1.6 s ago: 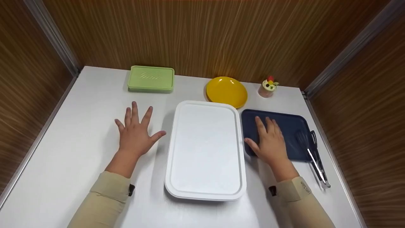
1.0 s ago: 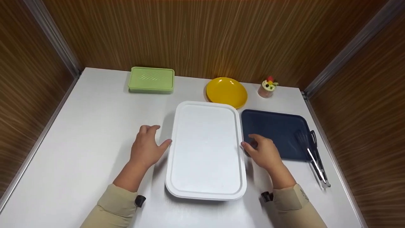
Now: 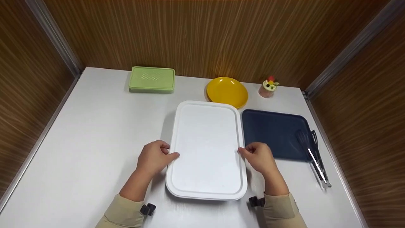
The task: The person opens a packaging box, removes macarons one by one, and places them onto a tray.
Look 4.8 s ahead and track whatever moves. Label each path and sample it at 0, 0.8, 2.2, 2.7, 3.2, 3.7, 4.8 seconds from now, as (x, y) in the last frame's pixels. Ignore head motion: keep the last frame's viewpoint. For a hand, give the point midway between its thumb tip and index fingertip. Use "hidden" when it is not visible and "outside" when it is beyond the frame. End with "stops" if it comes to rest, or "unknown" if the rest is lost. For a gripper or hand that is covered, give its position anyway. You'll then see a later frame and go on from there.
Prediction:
white plastic lid: (207, 149) (207, 149) (183, 133) (163, 129) (139, 125) (122, 129) (121, 136)
left hand: (177, 149) (176, 151) (149, 136) (129, 131) (102, 130) (85, 132) (89, 138)
right hand: (246, 150) (244, 151) (226, 146) (207, 145) (181, 142) (158, 143) (153, 130)

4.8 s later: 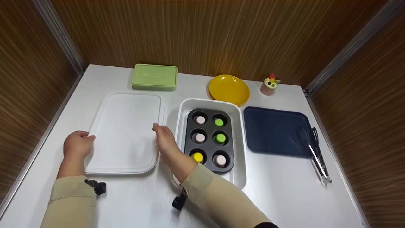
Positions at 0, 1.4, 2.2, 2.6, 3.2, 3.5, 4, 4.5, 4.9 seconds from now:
left hand: (94, 133) (99, 126) (167, 138) (178, 154) (180, 155) (181, 156) (180, 161) stops
right hand: (157, 126) (167, 116) (253, 104) (288, 119) (319, 149) (331, 157) (326, 159) stops

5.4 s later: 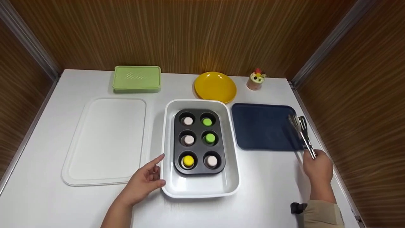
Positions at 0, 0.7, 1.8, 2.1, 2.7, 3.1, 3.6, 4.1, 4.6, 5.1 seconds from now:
metal tongs: (306, 140) (304, 129) (283, 128) (273, 130) (252, 139) (232, 145) (222, 153) (213, 160) (209, 164) (207, 164)
right hand: (313, 149) (315, 142) (301, 142) (293, 144) (273, 148) (257, 153) (243, 159) (235, 164) (231, 168) (230, 169)

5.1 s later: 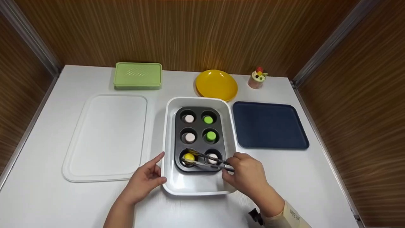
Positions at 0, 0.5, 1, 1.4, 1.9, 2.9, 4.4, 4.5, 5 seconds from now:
metal tongs: (209, 161) (207, 161) (208, 160) (214, 154) (226, 143) (247, 121) (253, 115) stops
yellow macaron: (189, 158) (189, 157) (190, 154) (193, 148) (205, 132) (230, 109) (242, 105) stops
right hand: (231, 167) (229, 166) (231, 165) (235, 160) (246, 150) (265, 132) (267, 126) stops

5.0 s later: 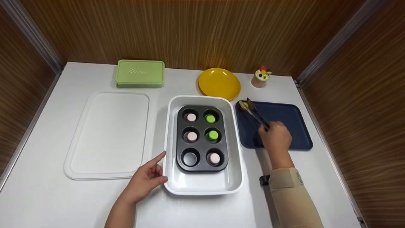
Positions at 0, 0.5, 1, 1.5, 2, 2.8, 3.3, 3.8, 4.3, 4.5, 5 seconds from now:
metal tongs: (256, 115) (258, 115) (258, 112) (247, 113) (236, 118) (217, 128) (212, 134) (209, 137) (207, 139) stops
right hand: (268, 127) (271, 126) (270, 123) (262, 125) (252, 129) (236, 137) (231, 141) (229, 145) (229, 147) stops

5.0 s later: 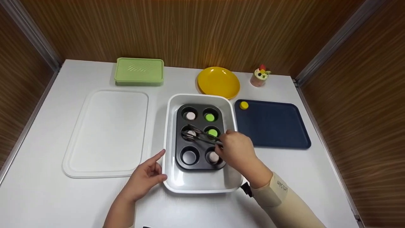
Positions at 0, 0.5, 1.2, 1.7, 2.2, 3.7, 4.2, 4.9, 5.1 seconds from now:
metal tongs: (204, 137) (206, 134) (209, 129) (217, 123) (232, 115) (278, 108) (278, 111) (275, 113) (274, 113)
pale pink macaron: (191, 134) (191, 131) (193, 123) (199, 114) (214, 102) (268, 97) (268, 102) (264, 106) (264, 106)
right hand: (225, 146) (225, 143) (229, 137) (236, 132) (250, 126) (291, 120) (291, 121) (286, 123) (285, 123)

